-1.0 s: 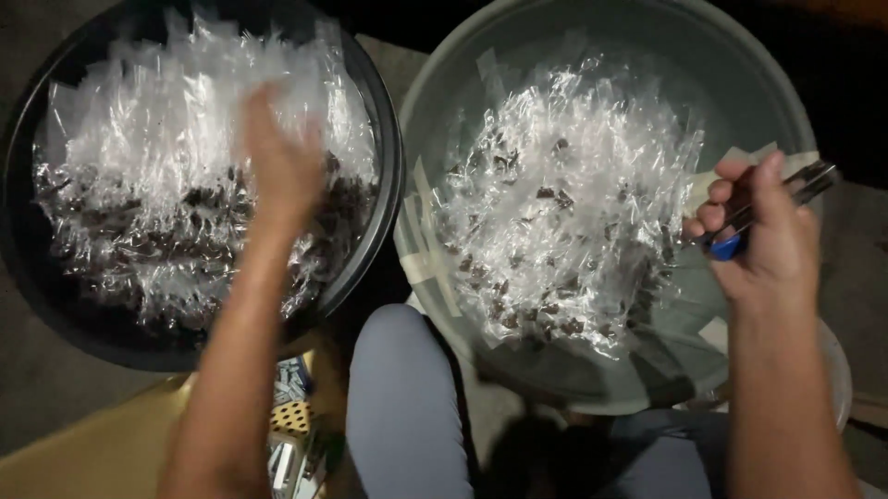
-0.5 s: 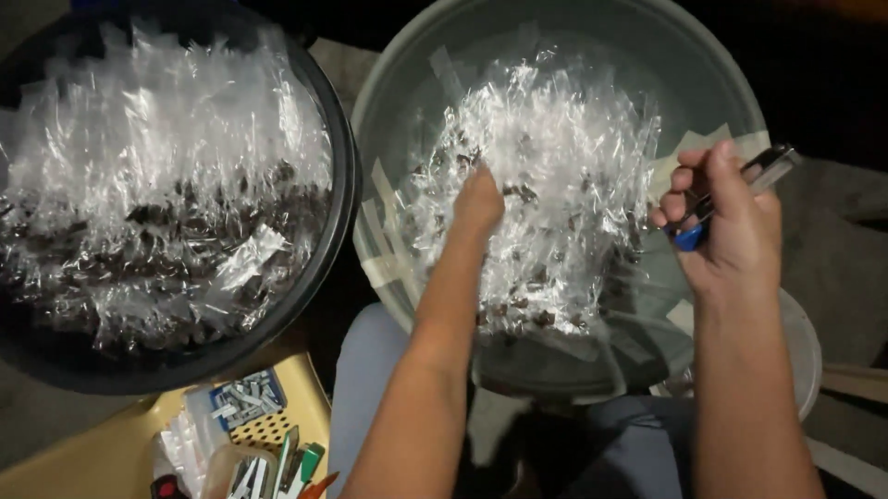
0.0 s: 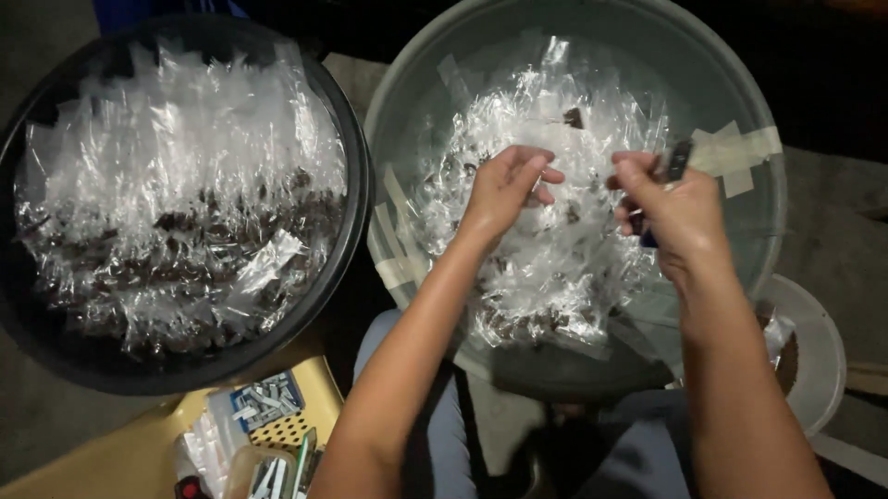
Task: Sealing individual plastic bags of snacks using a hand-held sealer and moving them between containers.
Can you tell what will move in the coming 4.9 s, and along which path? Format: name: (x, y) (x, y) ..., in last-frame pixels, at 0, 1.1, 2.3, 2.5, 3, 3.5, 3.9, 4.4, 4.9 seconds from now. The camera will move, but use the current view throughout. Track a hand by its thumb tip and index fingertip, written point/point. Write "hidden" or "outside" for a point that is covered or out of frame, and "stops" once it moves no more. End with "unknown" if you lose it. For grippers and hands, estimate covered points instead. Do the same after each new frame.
metal stapler with blue end: (667, 187) (720, 171) (820, 192) (808, 185) (733, 175) (646, 199) (701, 175) (691, 183) (776, 175)
bunch of clear plastic snack bags: (583, 187) (607, 199) (691, 177) (672, 196) (627, 209) (581, 229) (592, 216) (600, 225) (628, 201)
left hand: (544, 160)/(551, 160) (533, 185)/(556, 175) (465, 154)/(480, 174) (472, 197)/(465, 210) (498, 170)/(500, 171) (573, 182)/(573, 172) (565, 159)/(563, 146) (597, 193)/(594, 193) (587, 209)/(555, 235)
right hand: (618, 167)/(615, 163) (647, 159)/(661, 160) (753, 149)/(776, 154) (722, 161)/(747, 160) (657, 176)/(669, 175) (591, 220)/(605, 230) (624, 188)/(633, 186) (616, 190)/(621, 179) (684, 170)/(694, 147)

